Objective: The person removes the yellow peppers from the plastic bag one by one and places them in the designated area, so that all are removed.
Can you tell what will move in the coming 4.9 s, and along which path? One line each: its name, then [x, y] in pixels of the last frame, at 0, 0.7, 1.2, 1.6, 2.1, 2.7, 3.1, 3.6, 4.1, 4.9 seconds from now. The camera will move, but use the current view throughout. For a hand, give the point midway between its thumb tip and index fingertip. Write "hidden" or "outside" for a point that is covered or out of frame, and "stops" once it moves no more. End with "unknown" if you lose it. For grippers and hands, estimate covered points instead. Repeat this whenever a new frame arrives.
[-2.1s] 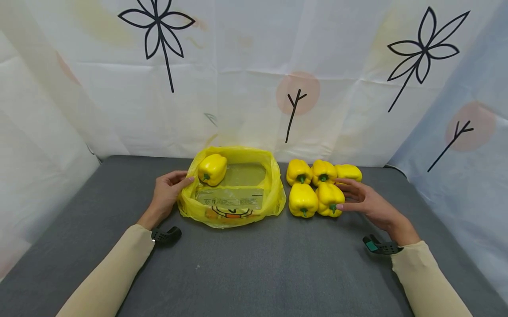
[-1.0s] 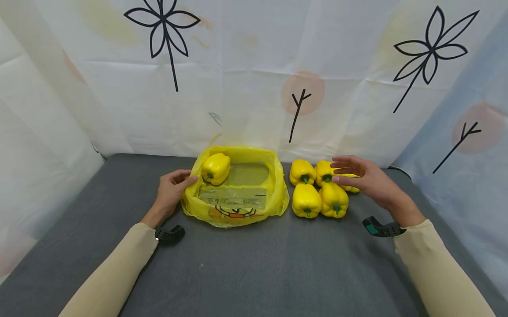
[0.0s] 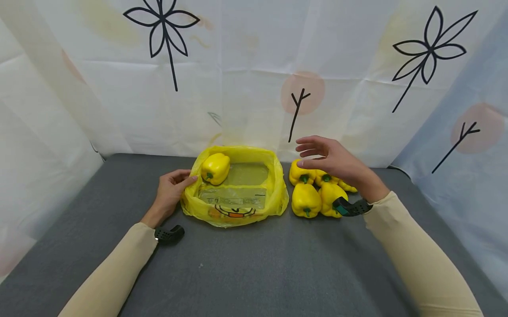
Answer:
right hand: [296, 153] [261, 153] [243, 150] [232, 153] [225, 156] [219, 160] [218, 160] [214, 163] [213, 164] [219, 160]

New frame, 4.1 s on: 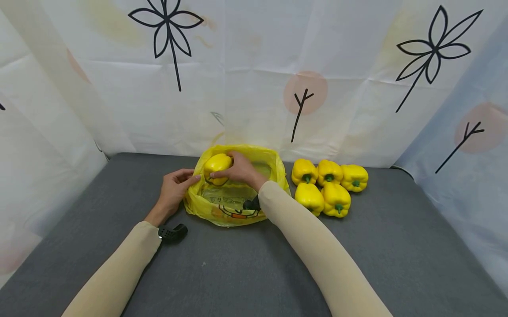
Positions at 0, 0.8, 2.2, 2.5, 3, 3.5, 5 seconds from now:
yellow bell pepper: [218, 168] [223, 163] [239, 157] [250, 159] [266, 162] [284, 165] [329, 167]
right hand: [216, 164] [222, 160] [241, 152] [251, 154] [270, 156] [287, 161] [333, 162]

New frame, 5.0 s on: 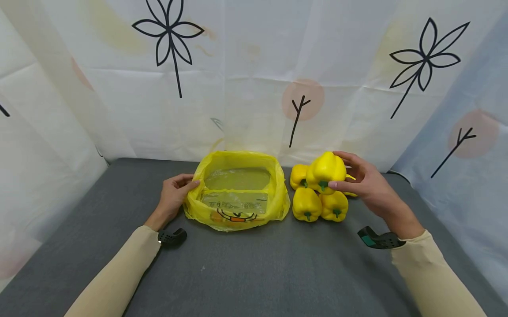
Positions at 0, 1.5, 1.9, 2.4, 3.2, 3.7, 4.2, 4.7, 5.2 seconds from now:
yellow bell pepper: [326, 172] [358, 181] [365, 184] [371, 193] [369, 206] [364, 207] stops
right hand: [330, 167] [362, 175] [368, 179] [376, 189] [372, 200] [367, 201] stops

